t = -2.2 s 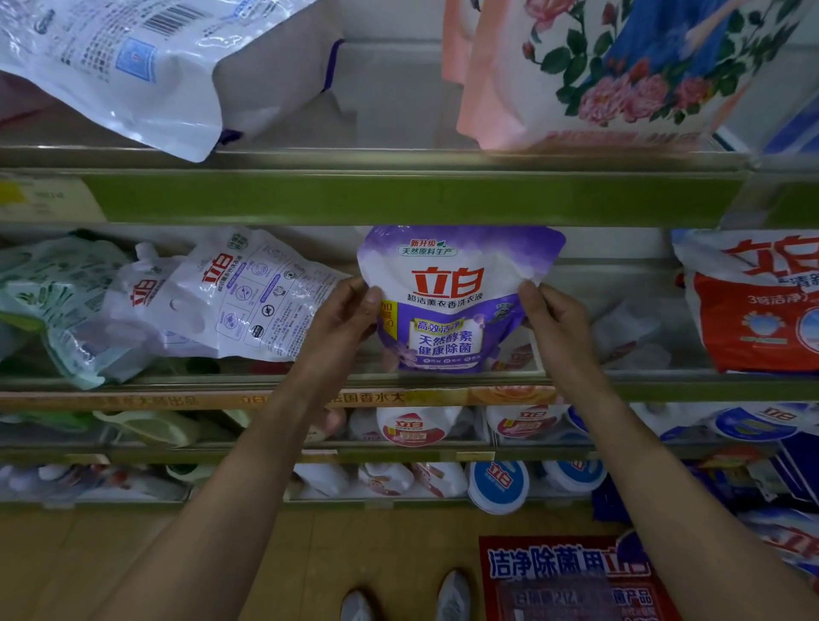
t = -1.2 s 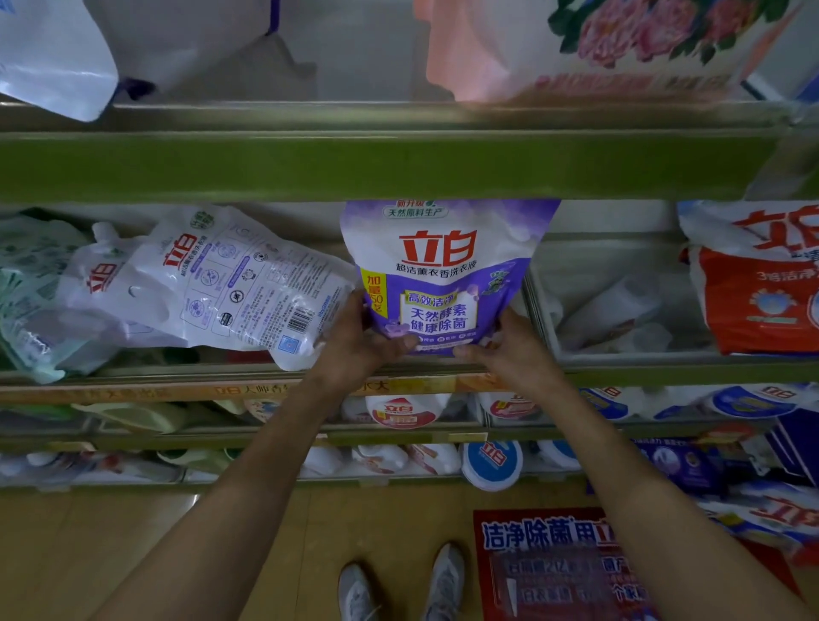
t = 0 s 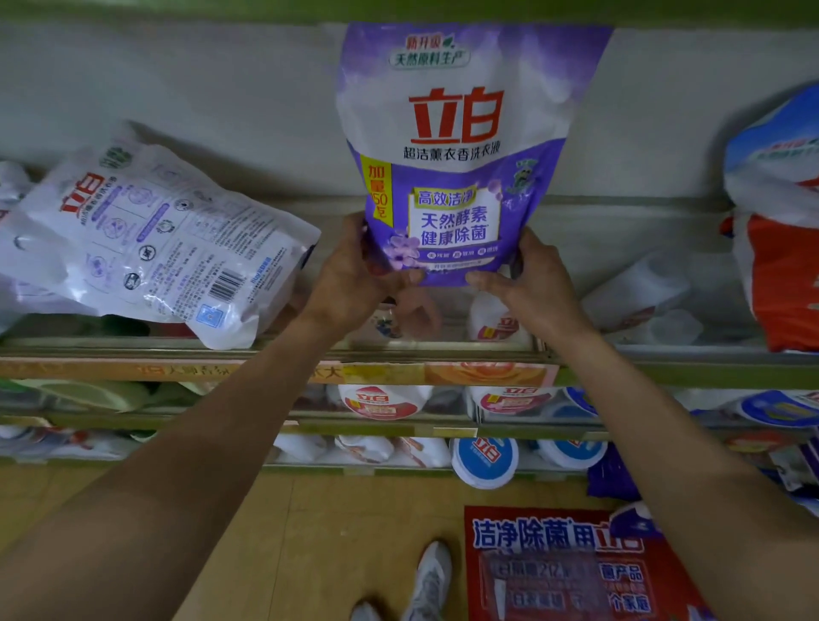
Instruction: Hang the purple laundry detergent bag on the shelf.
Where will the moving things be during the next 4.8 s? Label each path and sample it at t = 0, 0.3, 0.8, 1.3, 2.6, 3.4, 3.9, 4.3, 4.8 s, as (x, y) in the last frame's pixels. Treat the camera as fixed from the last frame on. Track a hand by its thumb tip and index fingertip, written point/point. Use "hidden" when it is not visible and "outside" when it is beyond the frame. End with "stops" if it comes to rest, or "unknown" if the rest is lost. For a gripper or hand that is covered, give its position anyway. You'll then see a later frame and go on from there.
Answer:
purple and white detergent pouch: (454, 154) (449, 141) (450, 105) (451, 98) (459, 103) (462, 117) stops
purple and white detergent pouch: (160, 237) (160, 237) (160, 237) (160, 237) (160, 237) (160, 237) (188, 227) (195, 214) (270, 224)
left hand: (412, 283)/(381, 235) (411, 270)/(377, 232) (420, 226)/(378, 186) (420, 217)/(375, 185) (406, 227)/(360, 187) (232, 251)/(240, 220) (41, 292)/(77, 303) (76, 297)/(84, 280) (163, 270)/(146, 216)
right hand: (473, 279)/(492, 243) (464, 262)/(490, 238) (465, 223)/(498, 196) (466, 217)/(503, 196) (487, 236)/(513, 219) (272, 268)/(280, 233) (159, 324)/(188, 200) (168, 273)/(194, 216) (266, 264)/(257, 242)

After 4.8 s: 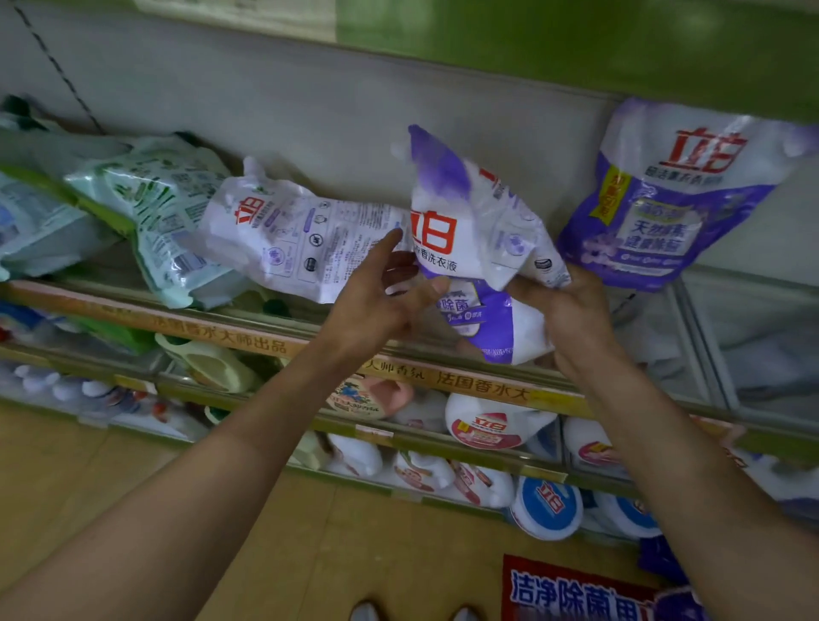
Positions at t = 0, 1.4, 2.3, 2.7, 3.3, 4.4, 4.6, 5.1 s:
purple and white detergent pouch: (480, 250) (589, 252) (609, 256) (606, 253) (598, 247) (677, 217) (675, 216) (680, 223)
left hand: (445, 277)/(403, 226) (526, 196)/(535, 197) (550, 179)/(573, 186) (542, 281)/(540, 275) (544, 355)/(521, 293) (596, 325)/(583, 276) (601, 321)/(581, 275) (651, 324)/(596, 274)
right hand: (502, 286)/(509, 266) (714, 251)/(685, 260) (743, 261)/(722, 268) (692, 294)/(670, 294) (591, 371)/(614, 319) (663, 335)/(689, 306) (665, 337)/(687, 309) (669, 338)/(699, 296)

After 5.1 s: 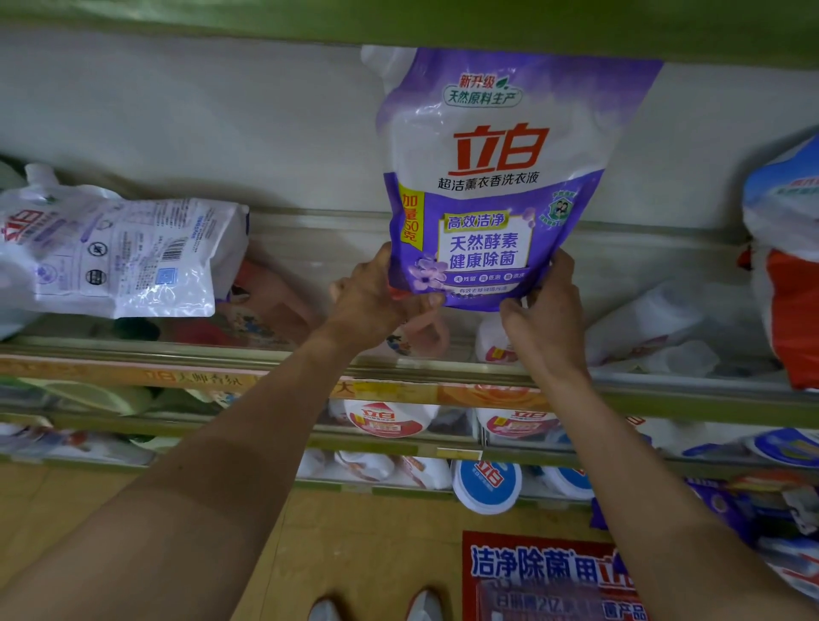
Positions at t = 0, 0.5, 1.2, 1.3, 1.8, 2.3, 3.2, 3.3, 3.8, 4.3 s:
purple and white detergent pouch: (493, 179) (493, 180) (486, 190) (403, 190) stops
purple and white detergent pouch: (109, 250) (109, 250) (109, 250) (109, 250) (109, 250) (109, 250) (107, 240) (114, 239) (81, 223) (158, 247)
left hand: (455, 296)/(420, 247) (424, 315)/(407, 261) (367, 295)/(356, 273) (355, 296)/(347, 274) (154, 298)/(167, 281) (30, 308)/(60, 306) (14, 272)/(51, 278) (2, 272)/(48, 295) (33, 302)/(50, 277) (116, 278)/(118, 218)
right hand: (506, 305)/(533, 256) (506, 301)/(535, 254) (468, 313)/(465, 295) (436, 314)/(432, 297) (212, 322)/(203, 302) (115, 292)/(128, 283) (128, 311)/(102, 208) (142, 306)/(111, 213) (130, 249)/(117, 194) (201, 278)/(181, 253)

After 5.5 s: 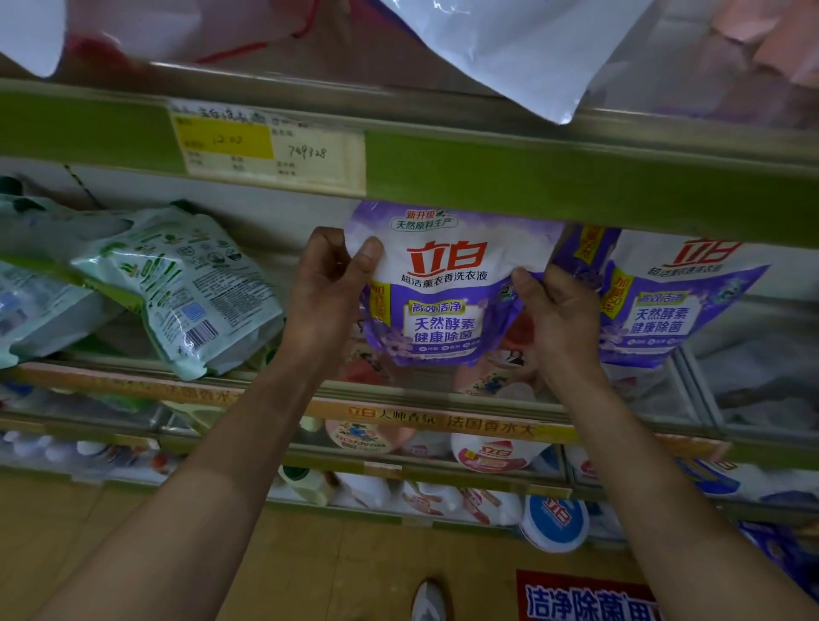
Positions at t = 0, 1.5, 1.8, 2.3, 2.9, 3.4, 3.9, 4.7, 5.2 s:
purple and white detergent pouch: (445, 282) (433, 275) (440, 273) (486, 247) (503, 237) (515, 234) (515, 231) (462, 286) (462, 286)
left hand: (372, 247)/(363, 257) (399, 343)/(383, 312) (407, 349)/(391, 314) (435, 315)/(412, 287) (460, 284)/(427, 248) (458, 279)/(428, 241) (455, 284)/(429, 245) (460, 334)/(418, 299) (446, 347)/(415, 307)
right hand: (517, 277)/(512, 266) (483, 366)/(491, 333) (449, 358)/(490, 319) (485, 328)/(513, 320) (487, 327)/(522, 287) (491, 324)/(515, 285) (497, 319)/(494, 305) (479, 336)/(477, 322) (440, 375)/(446, 328)

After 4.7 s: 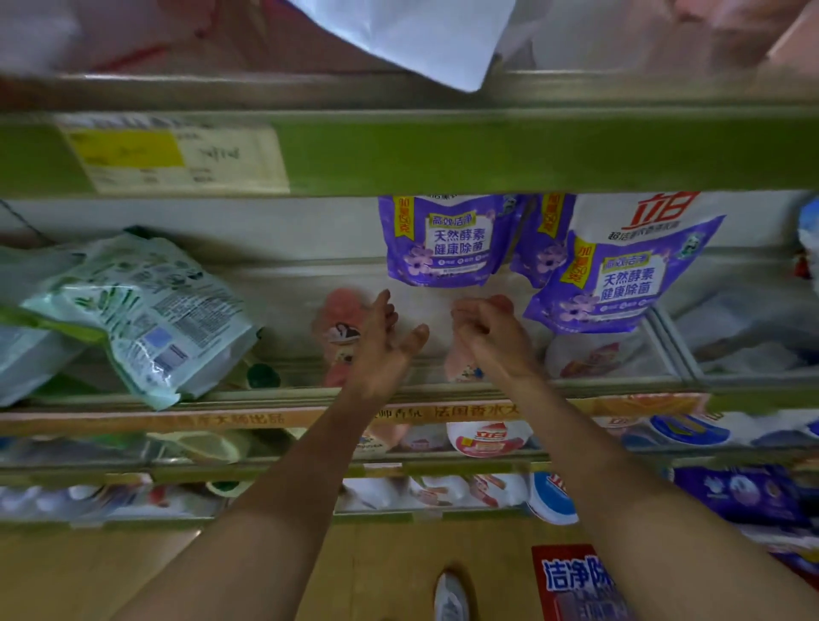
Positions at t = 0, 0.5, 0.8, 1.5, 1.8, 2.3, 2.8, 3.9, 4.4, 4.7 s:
purple and white detergent pouch: (416, 32) (416, 32) (416, 32) (416, 32) (416, 32) outside outside outside (434, 57) (431, 230)
left hand: (434, 324)/(391, 294) (419, 338)/(384, 302) (384, 318)/(367, 274) (193, 153)/(243, 143) outside outside outside unknown
right hand: (456, 323)/(452, 310) (418, 367)/(419, 319) (407, 342)/(392, 312) (251, 215)/(192, 207) outside (219, 6)/outside outside unknown

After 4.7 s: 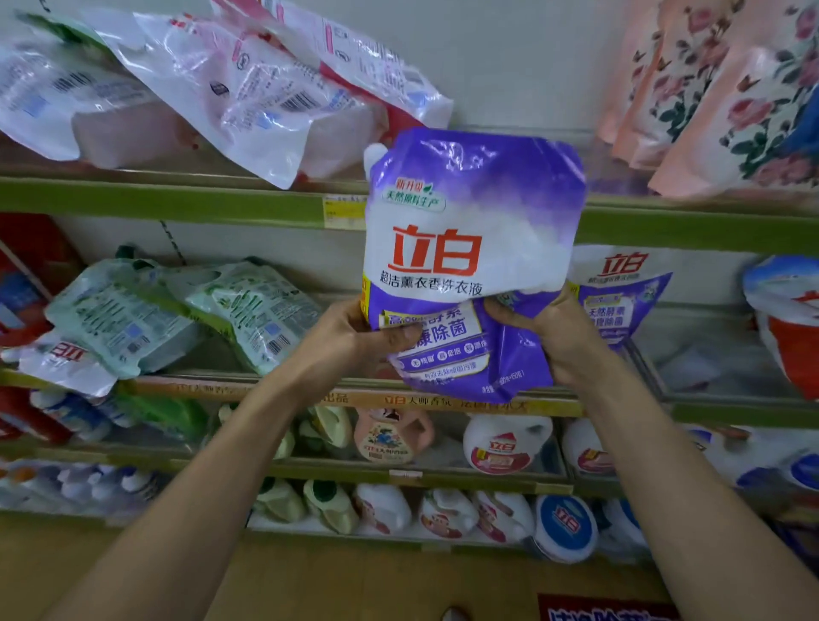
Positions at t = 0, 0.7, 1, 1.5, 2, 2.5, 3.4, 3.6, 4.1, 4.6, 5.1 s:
purple and white detergent pouch: (467, 269) (480, 342) (484, 317) (482, 313) (481, 309) (482, 307) (481, 307) (481, 308) (478, 308) (479, 310) (481, 299)
left hand: (414, 335)/(420, 310) (452, 383)/(452, 366) (462, 349)/(459, 338) (457, 330)/(447, 315) (416, 284)/(423, 283) (424, 276)/(421, 267) (433, 262)/(433, 276) (430, 272)/(432, 278) (438, 347)/(433, 327) (455, 373)/(437, 336) (473, 371)/(443, 329)
right hand: (489, 303)/(490, 275) (497, 356)/(500, 336) (500, 333)/(504, 321) (506, 325)/(511, 307) (537, 318)/(529, 312) (538, 298)/(532, 292) (540, 291)/(532, 291) (540, 300)/(532, 303) (532, 323)/(531, 324) (487, 377)/(511, 342) (483, 368)/(515, 331)

